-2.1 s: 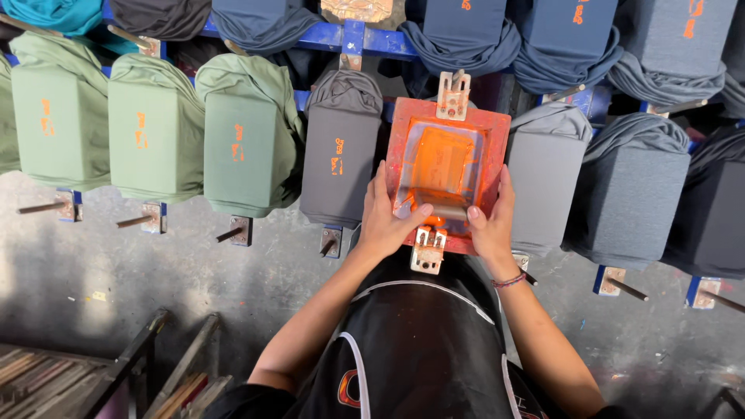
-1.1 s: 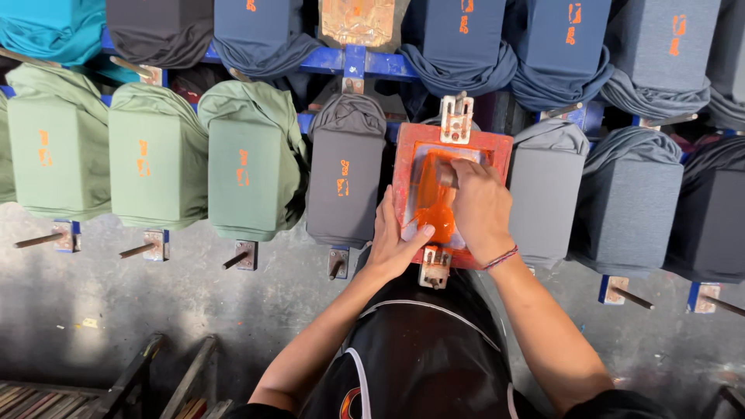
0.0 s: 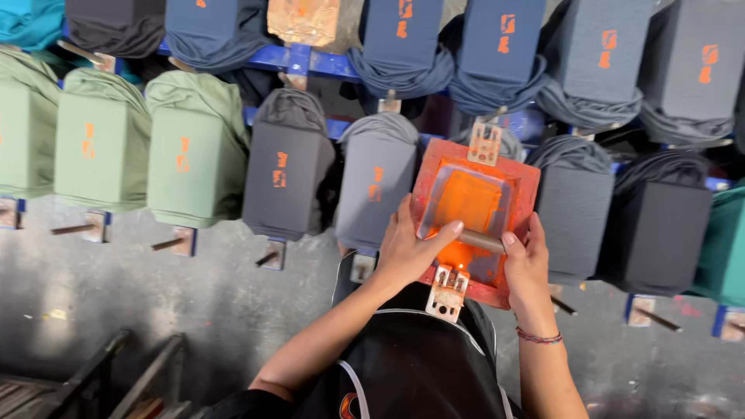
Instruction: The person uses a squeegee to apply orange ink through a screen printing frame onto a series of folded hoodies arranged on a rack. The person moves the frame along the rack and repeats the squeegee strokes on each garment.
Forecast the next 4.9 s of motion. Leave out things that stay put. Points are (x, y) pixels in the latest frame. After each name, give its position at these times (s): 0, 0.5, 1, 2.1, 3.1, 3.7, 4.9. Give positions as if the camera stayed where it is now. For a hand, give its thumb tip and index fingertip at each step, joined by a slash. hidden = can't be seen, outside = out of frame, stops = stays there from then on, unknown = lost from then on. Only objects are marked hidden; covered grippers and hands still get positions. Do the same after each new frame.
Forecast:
red screen printing frame: (470, 222) (489, 212) (490, 207) (487, 205) (606, 222) stops
wooden-handled squeegee: (475, 240) (487, 243) (488, 238) (477, 233) (608, 241) (600, 254) (603, 253)
left hand: (462, 230)/(410, 195) (480, 240)/(427, 200) (475, 236)/(424, 196) (478, 252)/(423, 193) (635, 247)/(542, 207) (597, 255)/(530, 213) (603, 264)/(528, 208)
right hand: (510, 234)/(536, 217) (514, 241)/(546, 200) (473, 264)/(517, 199) (473, 261)/(486, 216) (638, 234)/(645, 206) (611, 285)/(669, 209) (579, 288)/(631, 217)

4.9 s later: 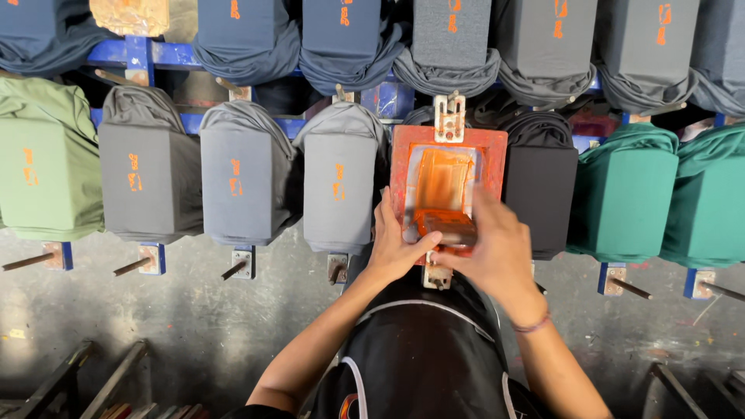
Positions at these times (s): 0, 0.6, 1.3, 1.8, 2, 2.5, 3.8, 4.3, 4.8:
red screen printing frame: (447, 193) (540, 218) (565, 207) (563, 201) (565, 205) (566, 201) (695, 203) (679, 209) (681, 211)
wooden-handled squeegee: (447, 226) (539, 238) (566, 234) (548, 229) (558, 181) (558, 212) (696, 227) (675, 235) (661, 218)
left hand: (439, 237)/(383, 187) (546, 243)/(469, 199) (569, 237)/(500, 199) (559, 239)/(491, 197) (557, 242)/(493, 200) (561, 243)/(495, 195) (708, 229)/(614, 198) (677, 244)/(598, 205) (672, 248)/(599, 207)
right hand: (430, 263)/(472, 187) (570, 229)/(596, 194) (589, 233)/(611, 185) (558, 240)/(547, 221) (566, 196)/(554, 178) (568, 218)/(551, 207) (734, 215)/(725, 176) (671, 260)/(684, 217) (683, 225)/(661, 225)

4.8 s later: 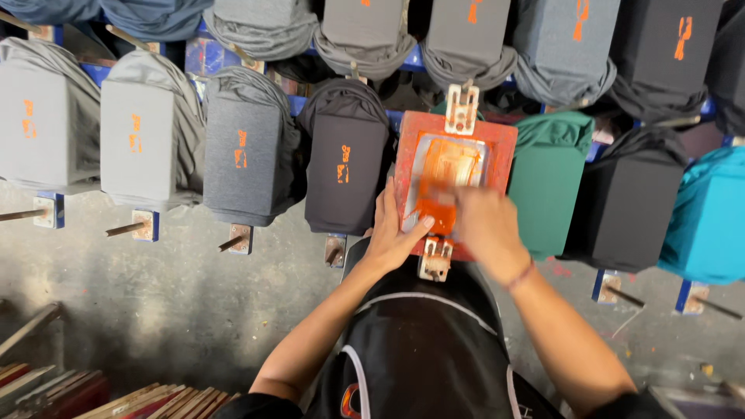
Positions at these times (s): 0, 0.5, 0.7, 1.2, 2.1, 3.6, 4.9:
red screen printing frame: (453, 186) (451, 182) (451, 185) (548, 210) (573, 200) (632, 220) (679, 220)
wooden-handled squeegee: (445, 194) (443, 215) (448, 218) (549, 232) (549, 227) (629, 251) (673, 199)
left hand: (431, 221)/(390, 178) (442, 227)/(389, 175) (441, 231)/(390, 177) (563, 231)/(485, 185) (564, 233)/(500, 191) (650, 263)/(560, 199) (673, 257)/(602, 209)
right hand: (460, 202)/(449, 202) (436, 249)/(459, 189) (479, 228)/(519, 184) (584, 228)/(605, 210) (563, 243)/(552, 222) (667, 258)/(685, 211) (689, 210)/(668, 199)

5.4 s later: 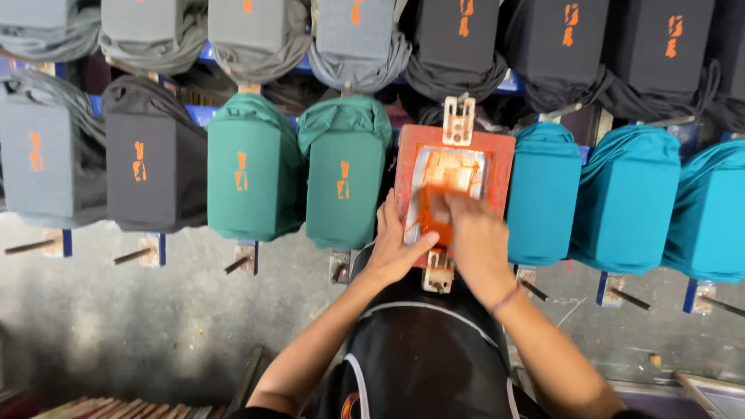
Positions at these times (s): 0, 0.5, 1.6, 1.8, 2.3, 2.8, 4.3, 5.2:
red screen printing frame: (452, 198) (452, 198) (568, 207) (575, 210) (569, 211) (573, 209) (685, 222) (681, 219)
wooden-handled squeegee: (448, 207) (450, 229) (563, 237) (573, 239) (561, 239) (553, 239) (684, 250) (657, 242)
left hand: (436, 238)/(391, 191) (445, 241)/(392, 190) (570, 245)/(502, 202) (573, 244)/(499, 201) (557, 248)/(496, 206) (577, 257)/(501, 198) (690, 253)/(600, 212) (684, 264)/(602, 210)
right hand: (459, 216)/(447, 200) (474, 241)/(515, 191) (580, 243)/(615, 196) (559, 264)/(598, 205) (581, 248)/(559, 235) (572, 254)/(557, 232) (701, 270)/outside (678, 252)/(663, 237)

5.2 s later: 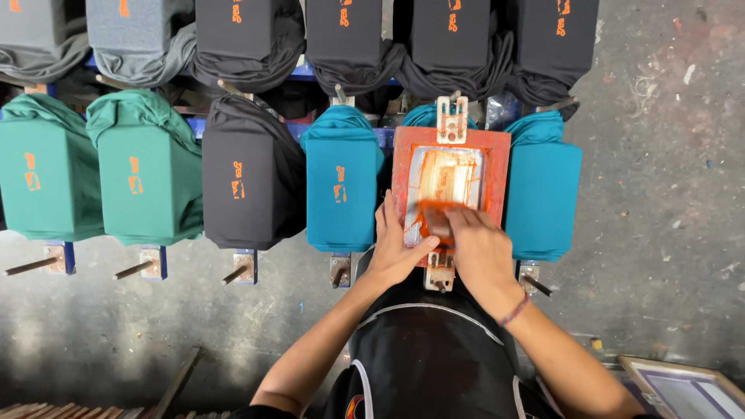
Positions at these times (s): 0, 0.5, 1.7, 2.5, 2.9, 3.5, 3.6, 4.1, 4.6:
red screen printing frame: (448, 196) (448, 195) (564, 201) stops
wooden-handled squeegee: (443, 220) (448, 229) (562, 231) (567, 170) (587, 217) (565, 167) (558, 179) (565, 172) (563, 181)
left hand: (440, 241)/(388, 191) (441, 244)/(386, 190) (581, 242)/(499, 200) (557, 237)/(493, 200) (551, 231)/(493, 197) (545, 227)/(496, 197) (541, 227)/(495, 200) (541, 226)/(494, 202) (546, 229)/(493, 202)
right hand: (462, 229)/(449, 215) (463, 240)/(506, 186) (585, 237)/(614, 187) (573, 185)/(576, 170) (584, 232)/(605, 219) (570, 185)/(576, 178) (576, 188)/(555, 184) (593, 187)/(567, 170) (580, 194)/(559, 172)

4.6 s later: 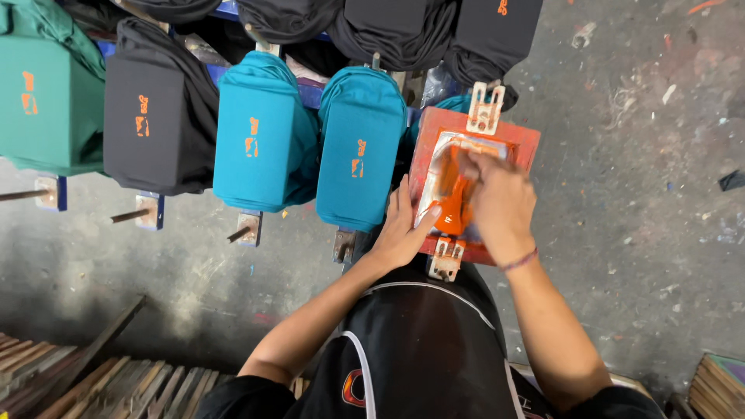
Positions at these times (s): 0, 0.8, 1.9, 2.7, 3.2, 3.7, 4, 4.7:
wooden-handled squeegee: (473, 166) (463, 221) (471, 226) (467, 230) (464, 231) (463, 219) (463, 224) (474, 189)
left hand: (440, 211)/(405, 179) (461, 233)/(403, 177) (468, 225)/(400, 185) (445, 210)/(402, 183) (442, 211)/(401, 184) stops
right hand: (485, 182)/(471, 157) (454, 247)/(472, 187) (462, 254)/(502, 187) (478, 246)/(469, 238) (474, 246)/(472, 246) (474, 233)/(470, 230) (475, 238)/(473, 234) (485, 205)/(479, 198)

